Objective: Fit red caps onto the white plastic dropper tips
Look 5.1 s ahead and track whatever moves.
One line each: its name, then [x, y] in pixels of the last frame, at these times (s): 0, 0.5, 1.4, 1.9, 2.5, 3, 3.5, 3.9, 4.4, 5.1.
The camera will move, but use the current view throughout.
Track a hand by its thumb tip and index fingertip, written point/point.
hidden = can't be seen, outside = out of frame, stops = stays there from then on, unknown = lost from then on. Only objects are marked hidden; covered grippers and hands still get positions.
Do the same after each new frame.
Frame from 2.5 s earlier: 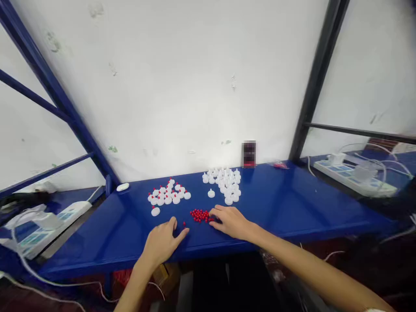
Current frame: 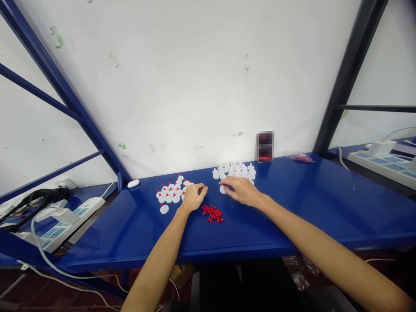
white plastic dropper tip: [223, 189] [215, 184] [210, 184] [212, 185] [211, 188] [207, 192] [206, 192] [207, 186] [212, 184] [215, 185]
small red cap: [220, 183] [219, 183] [218, 184] [219, 182] [217, 188] [213, 193] [212, 192] [211, 191] [213, 192] hidden
left hand: [207, 188]/[206, 194] [216, 191]/[214, 193] [212, 187]/[209, 193] [215, 189]/[210, 195] [209, 185]/[213, 190] [204, 185]/[206, 196] [202, 186]/[207, 194] [204, 182]/[206, 182] [217, 194]/[215, 182] [211, 188]/[218, 181]
right hand: [226, 187]/[219, 185] [222, 184]/[216, 184] [219, 187]/[217, 185] [221, 184]/[218, 184] [218, 189]/[217, 189] [214, 195]/[212, 194] [212, 192]/[216, 201] [213, 194]/[213, 199] [214, 195]/[214, 183] [215, 184]/[218, 189]

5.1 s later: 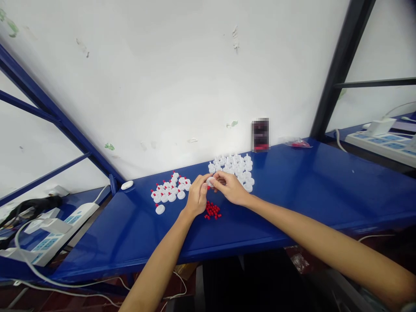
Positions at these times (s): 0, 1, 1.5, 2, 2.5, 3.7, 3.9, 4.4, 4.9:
white plastic dropper tip: [211, 181] [214, 181] [214, 182] [214, 182] [214, 181] [200, 190] [199, 189] hidden hidden
left hand: [207, 184]/[213, 176] [219, 189]/[215, 178] [221, 190]/[215, 183] [220, 190]/[215, 182] [220, 190]/[216, 181] [200, 182]/[202, 184] [198, 182]/[200, 183] [197, 182]/[205, 180] [204, 187]/[212, 188]
right hand: [210, 180]/[213, 184] [214, 176]/[215, 182] [215, 176]/[216, 184] [215, 176]/[216, 182] [215, 176]/[215, 183] [219, 189]/[218, 186] [220, 186]/[219, 181] [216, 195]/[212, 193] [216, 190]/[210, 189]

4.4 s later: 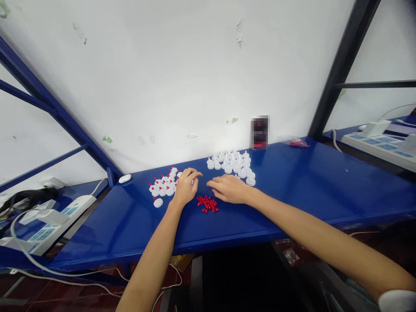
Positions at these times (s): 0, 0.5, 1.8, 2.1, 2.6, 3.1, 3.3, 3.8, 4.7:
white plastic dropper tip: hidden hidden [215, 185] [212, 180] [213, 176] [216, 174] [217, 175] [218, 176] [219, 181]
left hand: [196, 176]/[203, 175] [203, 181]/[210, 183] [209, 191]/[202, 199] [207, 174]/[205, 184] [209, 174]/[207, 181] [210, 176]/[210, 176] [210, 177]/[211, 177] [211, 178]/[212, 178] [210, 181]/[212, 184]
right hand: [214, 190]/[210, 188] [215, 184]/[209, 183] [215, 182]/[213, 184] [212, 178]/[212, 179] [214, 176]/[212, 174] [215, 178]/[211, 176] [216, 177]/[212, 175] [216, 178]/[213, 177] [213, 182]/[214, 183]

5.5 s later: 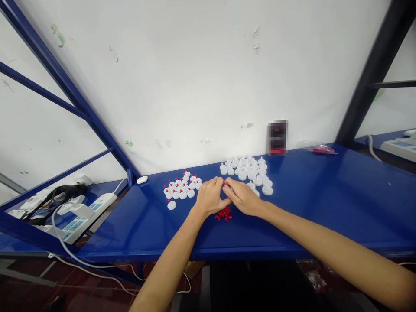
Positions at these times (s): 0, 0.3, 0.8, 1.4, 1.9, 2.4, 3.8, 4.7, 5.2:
white plastic dropper tip: hidden hidden hidden hidden hidden [228, 189] [206, 187] stops
small red cap: [224, 184] hidden hidden hidden hidden [224, 183] [205, 183] stops
white plastic dropper tip: hidden hidden hidden hidden hidden hidden [230, 185] [222, 190] [226, 188]
left hand: [228, 194]/[223, 189] [226, 194]/[223, 191] [226, 199]/[219, 197] [227, 196]/[220, 196] [226, 198]/[219, 197] [225, 197]/[224, 187] [200, 190]/[205, 184] [201, 185]/[201, 182] [208, 189]/[210, 192]
right hand: [224, 188]/[228, 193] [225, 188]/[228, 194] [220, 194]/[226, 200] [221, 189]/[226, 196] [219, 191]/[227, 197] [218, 193]/[226, 190] [232, 185]/[228, 184] [229, 191]/[219, 188] [227, 188]/[222, 185]

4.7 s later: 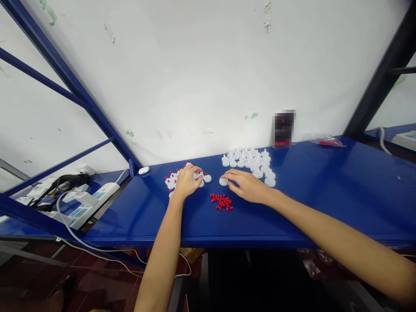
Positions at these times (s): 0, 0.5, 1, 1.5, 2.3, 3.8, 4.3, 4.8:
small red cap: hidden hidden hidden [212, 195] [217, 180] [219, 179] [219, 178] [218, 182]
left hand: [201, 175]/[202, 173] [209, 180]/[211, 183] [212, 196]/[210, 195] [215, 198]/[212, 197] [217, 181]/[217, 180] [222, 185]/[218, 184] [225, 186]/[220, 183] [221, 188]/[217, 188]
right hand: [230, 182]/[220, 179] [228, 179]/[223, 175] [229, 179]/[222, 172] [228, 182]/[219, 172] [222, 191]/[219, 185] [219, 188]/[224, 187] [219, 188]/[225, 189] [223, 190]/[226, 194]

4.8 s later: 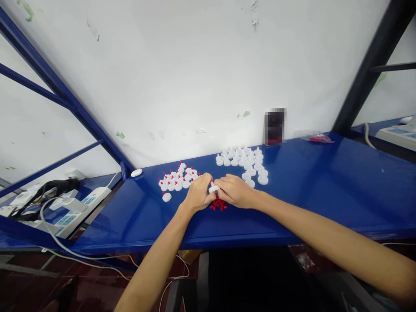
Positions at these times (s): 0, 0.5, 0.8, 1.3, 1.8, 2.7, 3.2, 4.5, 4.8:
white plastic dropper tip: [214, 188] [215, 184] [207, 177] [204, 180] [204, 184] [201, 182] hidden hidden hidden
left hand: [215, 189]/[211, 189] [216, 187]/[217, 176] [207, 179]/[212, 174] [208, 182]/[211, 176] [208, 185]/[209, 185] [207, 180]/[203, 191] [209, 188]/[203, 197] [212, 182]/[215, 180] [212, 182]/[217, 177]
right hand: [217, 190]/[220, 194] [219, 187]/[221, 191] [217, 185]/[220, 186] [221, 184]/[223, 189] [231, 170]/[232, 173] [226, 182]/[223, 178] [221, 182]/[224, 184] [218, 184]/[218, 186] [215, 186]/[217, 182]

